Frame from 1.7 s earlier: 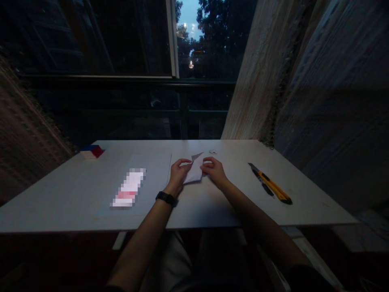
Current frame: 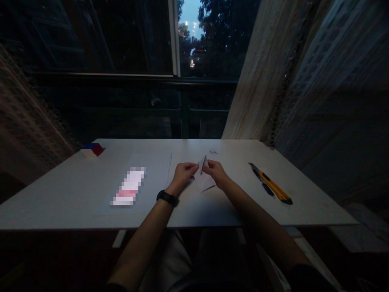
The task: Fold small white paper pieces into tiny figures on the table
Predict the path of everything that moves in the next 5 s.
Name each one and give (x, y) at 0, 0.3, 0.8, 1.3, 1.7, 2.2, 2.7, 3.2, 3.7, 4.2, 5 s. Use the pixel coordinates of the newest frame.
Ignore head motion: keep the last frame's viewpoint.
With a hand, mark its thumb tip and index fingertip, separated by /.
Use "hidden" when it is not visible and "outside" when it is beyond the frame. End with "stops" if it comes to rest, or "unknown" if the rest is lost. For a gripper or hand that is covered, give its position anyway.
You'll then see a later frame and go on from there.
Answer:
small folded white paper: (204, 177) (202, 178) (203, 176) (197, 170) (196, 175) (197, 175) (199, 173) (197, 176) (198, 178) (196, 182) (199, 177)

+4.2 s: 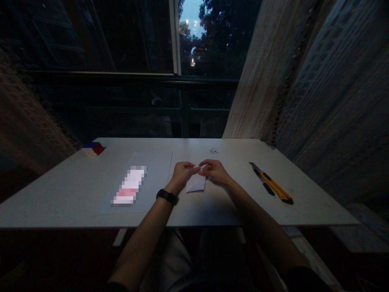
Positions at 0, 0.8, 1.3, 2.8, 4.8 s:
small folded white paper: (197, 182) (199, 176) (201, 178) (201, 181) (199, 172)
left hand: (202, 168)/(197, 169) (199, 166)/(197, 166) (202, 168)/(199, 171) (203, 171)/(200, 178) (196, 161)/(196, 163)
right hand: (199, 173)/(199, 168) (201, 165)/(203, 171) (201, 165)/(205, 171) (199, 167)/(201, 168) (201, 169)/(202, 162)

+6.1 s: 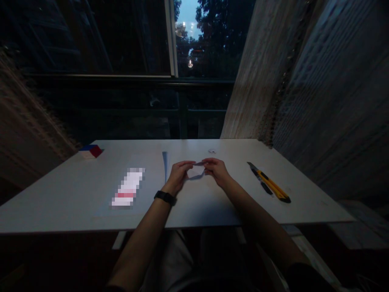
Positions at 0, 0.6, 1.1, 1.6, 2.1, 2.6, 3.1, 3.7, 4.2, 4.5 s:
right hand: (204, 165)/(203, 161) (205, 162)/(208, 158) (201, 163)/(204, 169) (201, 163)/(201, 167) (201, 162)/(201, 168) (201, 164)/(197, 167) (199, 168)/(198, 165) (202, 161)/(202, 166) (200, 164)/(201, 169) (198, 165)/(200, 171)

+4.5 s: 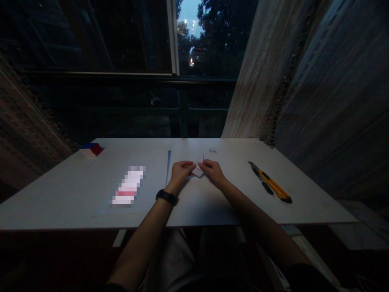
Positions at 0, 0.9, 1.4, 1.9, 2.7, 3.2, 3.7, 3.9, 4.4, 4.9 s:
right hand: (199, 164)/(201, 170) (200, 163)/(201, 168) (203, 160)/(198, 164) (206, 157)/(204, 162) (200, 163)/(201, 165) (200, 162)/(199, 164) (198, 164)/(201, 170) (198, 166)/(199, 171) (202, 162)/(198, 162) (203, 160)/(200, 161)

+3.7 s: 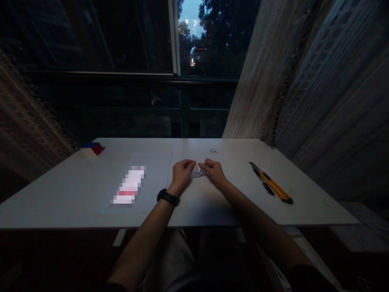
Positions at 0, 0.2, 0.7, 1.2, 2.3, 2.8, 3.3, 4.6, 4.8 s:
small folded white paper: (198, 170) (199, 167) (200, 164) (200, 163) (201, 174) (202, 178) (201, 177) (197, 176) (197, 176)
left hand: (195, 163)/(195, 163) (195, 163)/(195, 163) (200, 166)/(197, 158) (198, 163)/(197, 158) (202, 168)/(199, 168) (204, 172)/(199, 173) (203, 172)/(197, 173) (199, 167)/(196, 172) (197, 166)/(194, 171)
right hand: (199, 164)/(202, 171) (198, 166)/(199, 171) (202, 162)/(198, 162) (203, 160)/(201, 161) (200, 166)/(201, 166) (201, 168)/(204, 169) stops

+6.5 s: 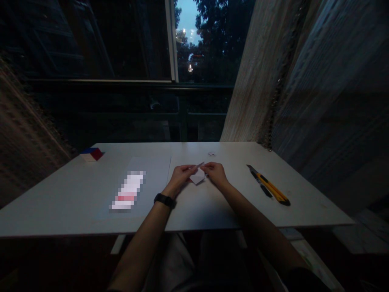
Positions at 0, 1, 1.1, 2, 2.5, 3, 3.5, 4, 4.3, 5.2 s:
right hand: (201, 167)/(202, 169) (200, 169)/(200, 170) (199, 170)/(200, 170) (200, 170)/(201, 171) (200, 170)/(200, 171) (197, 173)/(200, 172) (196, 175)/(200, 174) (197, 171)/(200, 174) stops

